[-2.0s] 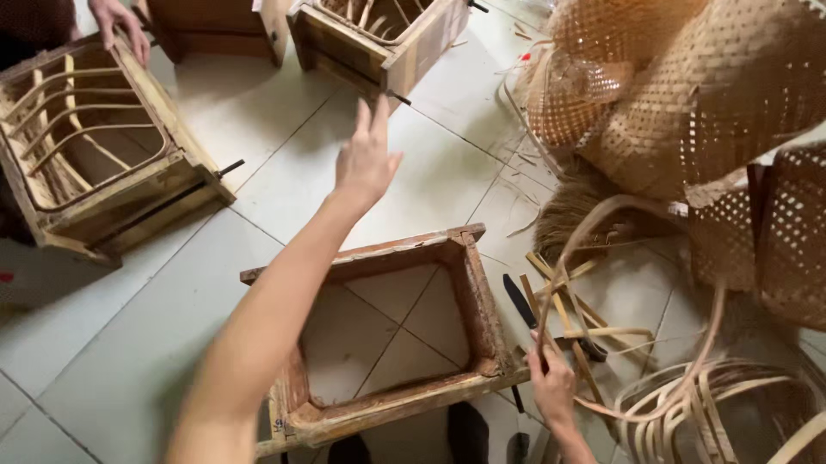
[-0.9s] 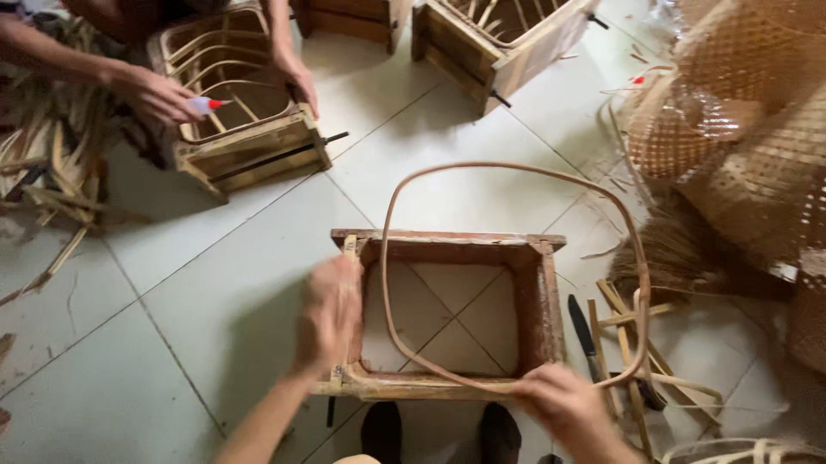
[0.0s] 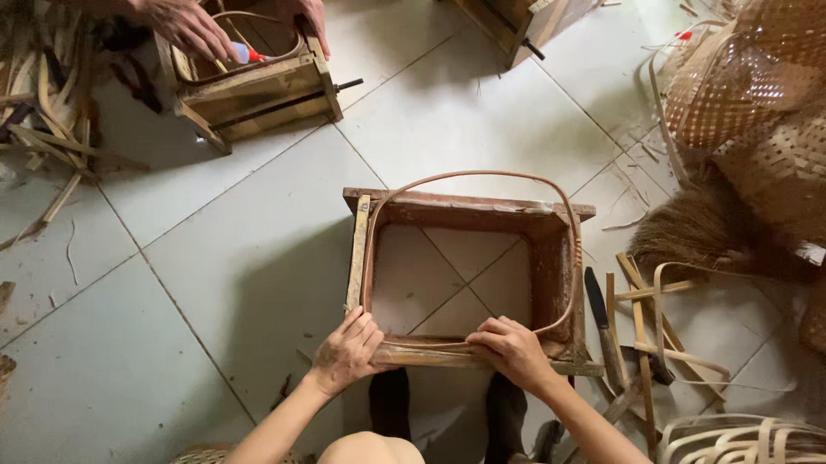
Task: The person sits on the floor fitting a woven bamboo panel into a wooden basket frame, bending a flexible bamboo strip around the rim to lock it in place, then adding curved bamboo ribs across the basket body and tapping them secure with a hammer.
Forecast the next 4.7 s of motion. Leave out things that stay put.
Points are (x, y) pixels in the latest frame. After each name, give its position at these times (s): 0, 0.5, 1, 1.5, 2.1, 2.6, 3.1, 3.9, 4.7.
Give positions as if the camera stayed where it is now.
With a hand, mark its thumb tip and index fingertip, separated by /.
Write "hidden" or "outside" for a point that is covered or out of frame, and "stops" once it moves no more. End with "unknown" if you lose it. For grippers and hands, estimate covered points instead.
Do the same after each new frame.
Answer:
bent bamboo rim hoop: (471, 259) (468, 275) (464, 278) (457, 279) (457, 271) (455, 264) (458, 272) (452, 279) (450, 282)
left hand: (395, 368)/(378, 330) (390, 377)/(371, 346) (384, 376)/(374, 343) (389, 365)/(374, 342) (394, 366)/(376, 337) (397, 367)/(375, 337) (373, 219)/(353, 218) (455, 210)/(454, 209) (461, 238)/(453, 227)
right hand: (474, 346)/(472, 337) (559, 333)/(583, 297) (560, 350)/(562, 317) (545, 376)/(551, 362) (524, 372)/(533, 358) (473, 182)/(456, 163) (482, 218)/(462, 195) (472, 224)/(462, 212) (555, 226)/(532, 185)

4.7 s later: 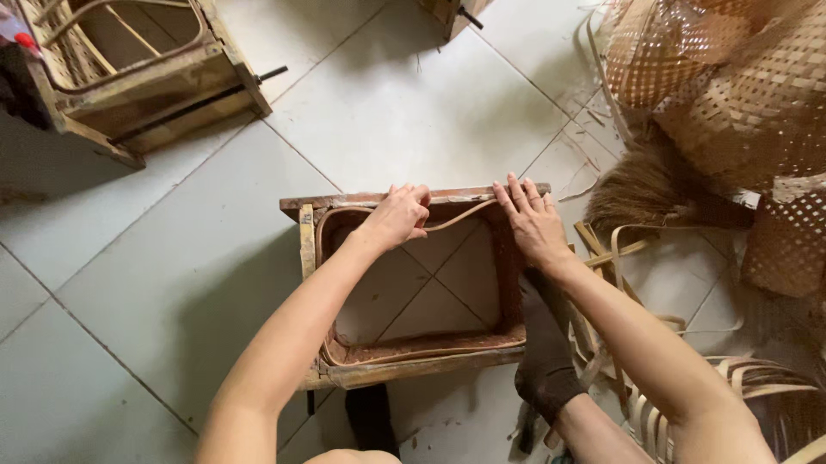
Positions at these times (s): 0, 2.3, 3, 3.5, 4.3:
left hand: (428, 237)/(419, 228) outside (461, 226)/(433, 194) (463, 226)/(438, 200) (427, 390)/(431, 353)
right hand: (520, 212)/(493, 174) (523, 371)/(512, 330) (477, 371)/(466, 346) (408, 356)/(410, 352) (460, 383)/(440, 353)

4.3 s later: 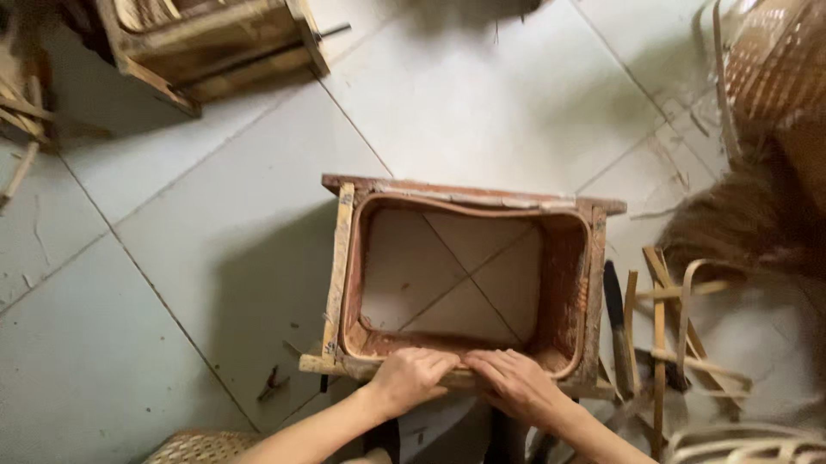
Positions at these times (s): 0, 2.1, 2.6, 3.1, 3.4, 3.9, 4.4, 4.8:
woven bamboo panel loop: hidden outside outside outside (89, 127) (481, 344) (481, 295) (479, 293)
left hand: (446, 395)/(458, 359) outside outside outside (245, 324)/(270, 310) (349, 411)/(417, 369) (444, 246)/(481, 200) (453, 230)/(467, 215)

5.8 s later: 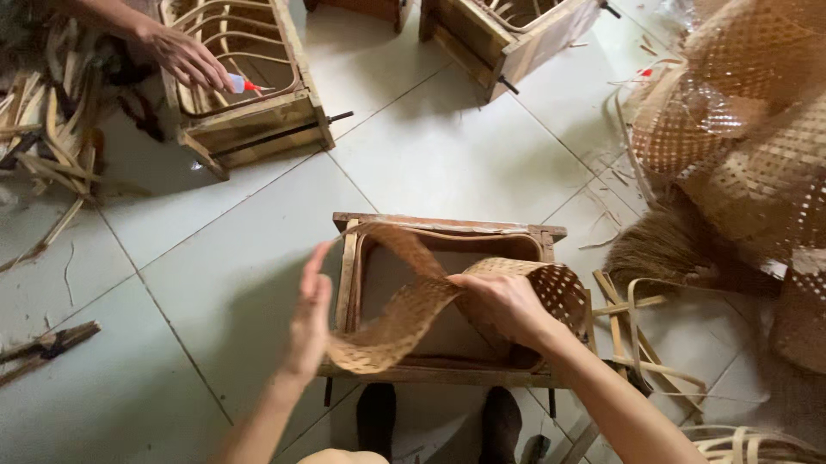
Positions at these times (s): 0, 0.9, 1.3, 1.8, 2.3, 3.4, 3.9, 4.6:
left hand: (317, 280)/(325, 245) (380, 267)/(359, 255) (417, 304)/(412, 255) (426, 292)/(431, 283) (440, 294)/(442, 297) (377, 252)/(369, 221) (364, 232)/(372, 206) (443, 368)/(457, 361)
right hand: (475, 297)/(450, 278) (441, 291)/(441, 295) (435, 290)/(433, 289) (538, 283)/(557, 246) (529, 317)/(529, 289) (450, 282)/(446, 279) (445, 258)/(444, 245) (532, 415)/(530, 375)

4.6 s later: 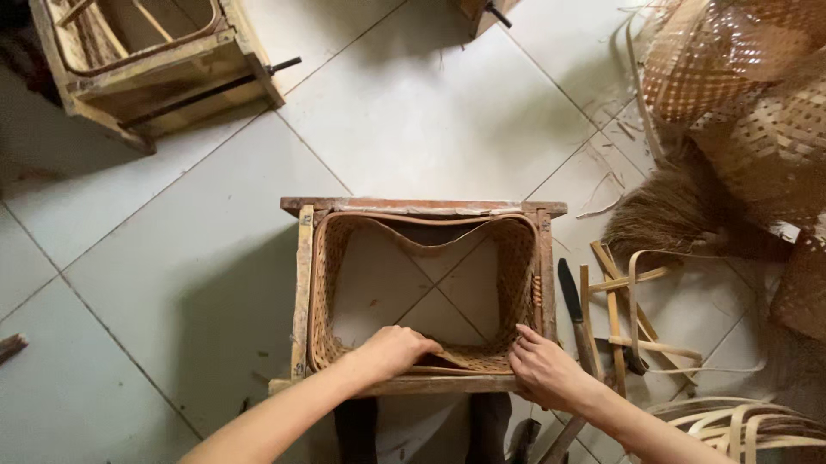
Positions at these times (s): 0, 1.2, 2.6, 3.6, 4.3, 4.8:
left hand: (424, 357)/(439, 348) (449, 260)/(448, 200) (447, 273)/(451, 221) (448, 247)/(444, 193) (428, 215)/(435, 205) (434, 218)/(437, 204)
right hand: (521, 397)/(519, 355) (381, 374)/(379, 330) (446, 298)/(445, 292) (425, 273)/(424, 262) (471, 230)/(462, 220) (462, 239)/(451, 226)

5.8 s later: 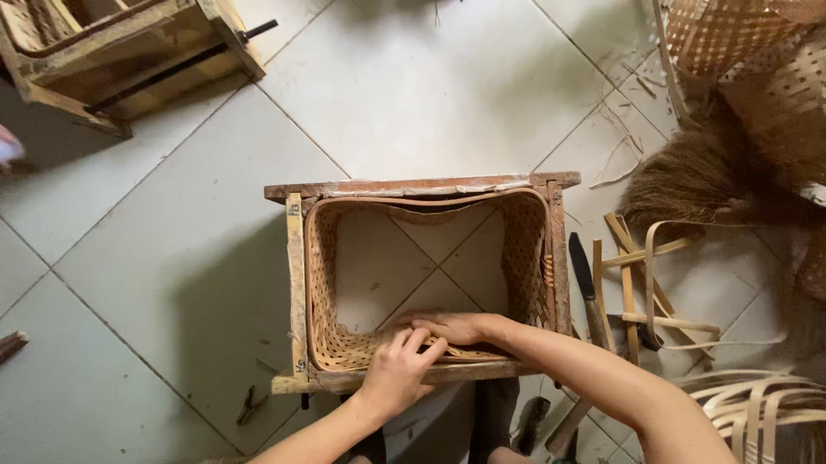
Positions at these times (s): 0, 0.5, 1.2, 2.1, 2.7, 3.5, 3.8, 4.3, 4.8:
left hand: (426, 390)/(441, 341) (429, 387)/(441, 350) (444, 228)/(441, 170) (441, 217)/(437, 177) (446, 225)/(440, 172) (435, 370)/(437, 354) (441, 370)/(435, 355) (441, 390)/(435, 360) (427, 208)/(427, 199)
right hand: (410, 325)/(398, 322) (408, 345)/(395, 338) (404, 239)/(404, 234) (401, 229)/(391, 219) (402, 306)/(394, 284) (460, 380)/(458, 363) (454, 374)/(454, 360) (458, 372)/(460, 364) (526, 236)/(558, 196)

